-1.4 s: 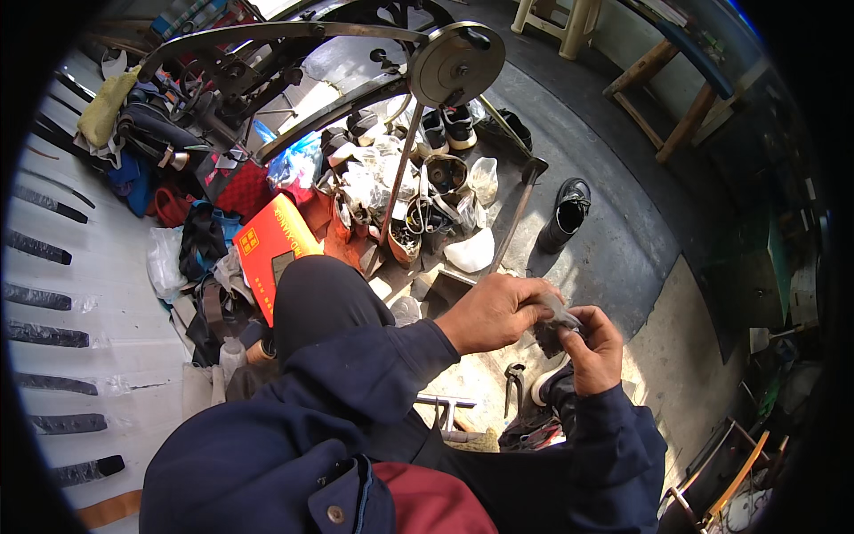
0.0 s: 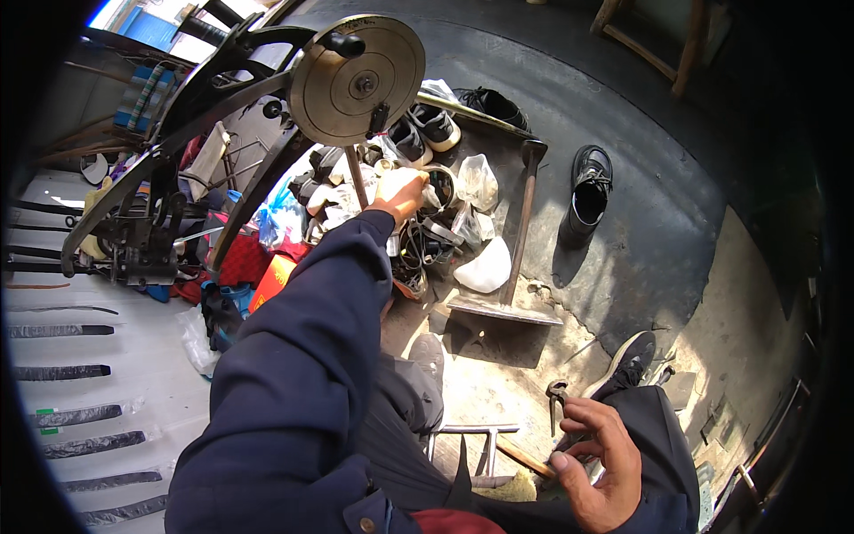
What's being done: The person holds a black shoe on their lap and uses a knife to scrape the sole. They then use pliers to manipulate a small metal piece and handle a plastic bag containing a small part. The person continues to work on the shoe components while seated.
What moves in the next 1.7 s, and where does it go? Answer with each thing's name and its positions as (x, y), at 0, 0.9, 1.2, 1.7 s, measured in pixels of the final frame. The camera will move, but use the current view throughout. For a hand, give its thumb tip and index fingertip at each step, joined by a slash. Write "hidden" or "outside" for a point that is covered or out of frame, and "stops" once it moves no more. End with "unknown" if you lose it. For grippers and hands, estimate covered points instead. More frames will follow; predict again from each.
left hand: (422, 188)/(425, 184) (432, 209)/(437, 195) (439, 212)/(438, 206) (467, 222)/(451, 224)
right hand: (560, 453)/(573, 402) (547, 442)/(550, 402) (541, 450)/(547, 409) (542, 459)/(546, 420)

